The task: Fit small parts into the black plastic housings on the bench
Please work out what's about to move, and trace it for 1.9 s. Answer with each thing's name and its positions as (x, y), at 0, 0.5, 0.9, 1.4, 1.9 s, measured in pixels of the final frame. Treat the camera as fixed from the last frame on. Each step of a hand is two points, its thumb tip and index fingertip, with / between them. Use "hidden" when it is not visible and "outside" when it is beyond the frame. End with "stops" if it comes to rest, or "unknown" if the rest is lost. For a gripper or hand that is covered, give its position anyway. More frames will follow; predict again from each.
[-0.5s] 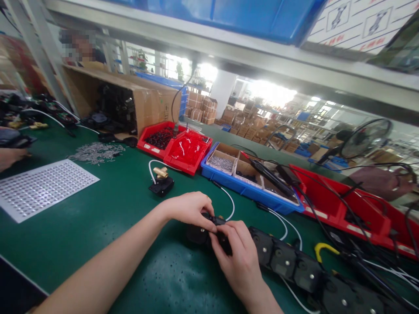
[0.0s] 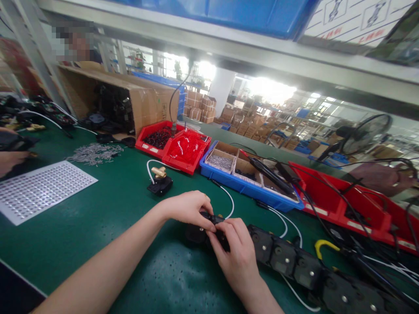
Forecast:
left hand: (213, 232)/(211, 224) (213, 234)/(210, 224) (212, 233)/(210, 225) (213, 233)/(211, 224) (224, 192)/(221, 206)
right hand: (214, 230)/(214, 232) (215, 231)/(213, 231) (215, 231)/(213, 231) (215, 232)/(214, 230) (223, 230)/(221, 219)

